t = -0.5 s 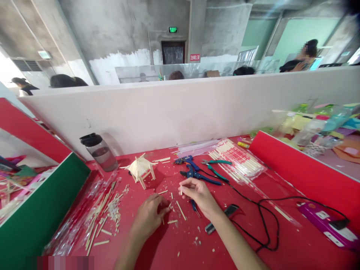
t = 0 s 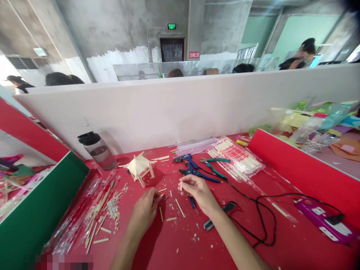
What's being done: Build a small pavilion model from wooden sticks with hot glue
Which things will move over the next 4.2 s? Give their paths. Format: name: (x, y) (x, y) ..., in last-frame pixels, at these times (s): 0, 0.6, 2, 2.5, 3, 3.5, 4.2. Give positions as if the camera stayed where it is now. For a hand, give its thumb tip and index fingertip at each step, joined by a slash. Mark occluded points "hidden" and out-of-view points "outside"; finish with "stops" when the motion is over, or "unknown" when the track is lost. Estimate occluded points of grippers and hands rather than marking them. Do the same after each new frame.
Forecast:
short wooden stick piece: (181, 186) (200, 171) (171, 198) stops
left hand: (159, 196)/(160, 200) (148, 193)/(150, 189) (172, 205)/(173, 192) stops
right hand: (181, 184)/(181, 182) (201, 170)/(203, 166) (172, 198)/(172, 191) stops

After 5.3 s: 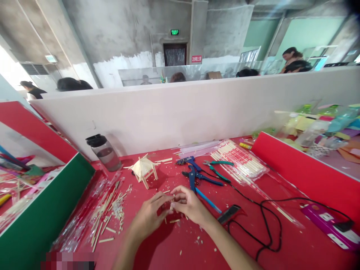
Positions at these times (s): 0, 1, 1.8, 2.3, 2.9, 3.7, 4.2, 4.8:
left hand: (170, 209)/(176, 199) (172, 204)/(174, 197) (172, 205)/(175, 196) (172, 205)/(173, 196) (172, 205)/(173, 198) (170, 203)/(171, 204) (171, 202)/(171, 206) (168, 199)/(169, 204)
right hand: (170, 205)/(172, 196) (173, 198)/(174, 195) (173, 199)/(175, 192) (173, 200)/(174, 195) stops

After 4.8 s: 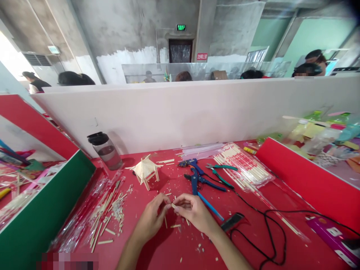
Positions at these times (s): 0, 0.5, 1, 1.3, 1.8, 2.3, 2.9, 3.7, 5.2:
short wooden stick piece: (173, 205) (173, 207) (175, 203) (178, 202) (175, 204) (175, 208) (166, 210) hidden (178, 207)
thin wooden stick: (187, 220) (187, 220) (187, 220) (187, 220) (187, 220) (187, 220) (180, 211) (180, 203) (179, 200)
left hand: (170, 204)/(170, 208) (169, 204)/(170, 208) (173, 212)/(176, 199) (177, 211)/(178, 199) (174, 210)/(177, 201) (173, 212)/(177, 203) (166, 213)/(168, 210) (170, 215)/(173, 214) (176, 211)/(181, 202)
right hand: (174, 207)/(173, 206) (172, 206)/(172, 207) (174, 202)/(177, 200) (176, 199)/(179, 197) (176, 201)/(177, 199) (175, 205)/(176, 200) (184, 213)/(177, 206) (185, 206)/(179, 200) (179, 201)/(181, 195)

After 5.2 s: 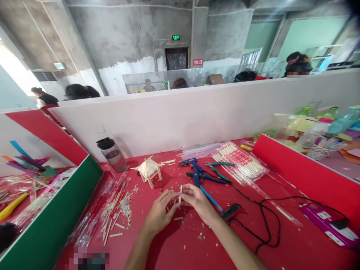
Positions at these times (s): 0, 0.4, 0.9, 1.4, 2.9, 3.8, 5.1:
left hand: (178, 204)/(182, 196) (177, 204)/(181, 196) (178, 205)/(182, 194) (178, 203)/(179, 195) (179, 198)/(182, 194) stops

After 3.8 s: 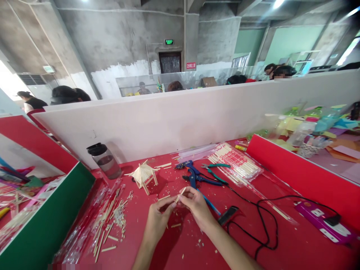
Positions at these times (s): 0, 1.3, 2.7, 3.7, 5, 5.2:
thin wooden stick: (181, 195) (180, 194) (173, 199) (180, 194) stops
left hand: (177, 202)/(178, 197) (176, 202)/(177, 198) (174, 204)/(173, 209) (174, 204)/(176, 196) stops
right hand: (179, 196)/(182, 195) (178, 196)/(181, 195) (176, 203)/(174, 198) (179, 195)/(181, 193) stops

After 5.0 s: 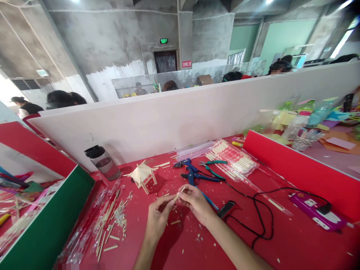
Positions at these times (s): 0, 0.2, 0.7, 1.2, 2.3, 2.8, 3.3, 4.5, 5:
blue pen: (209, 200) (209, 200) (209, 200) (209, 200) (209, 200) (206, 195) (203, 177) (195, 188) (189, 193)
short wooden stick piece: (177, 197) (176, 197) (175, 196) (175, 195) (168, 194) (168, 194) (169, 195) (175, 199) (173, 202)
thin wooden stick: (180, 192) (179, 192) (179, 192) (179, 192) (171, 190) (171, 191) (172, 192) (179, 197) (177, 199)
left hand: (175, 201)/(177, 197) (174, 202)/(176, 196) (174, 199)/(176, 197) (174, 199)/(176, 195) (167, 195)/(167, 194) (167, 195)/(167, 194) (168, 196)/(169, 196) (174, 200)/(174, 201) (175, 200)/(176, 202)
right hand: (179, 194)/(181, 192) (178, 193)/(181, 191) (176, 193)/(179, 192) (176, 194)/(179, 193) (197, 181)/(198, 179) (203, 189)/(206, 193) (202, 174)/(201, 179) (189, 187)/(189, 190) (184, 194)/(183, 196)

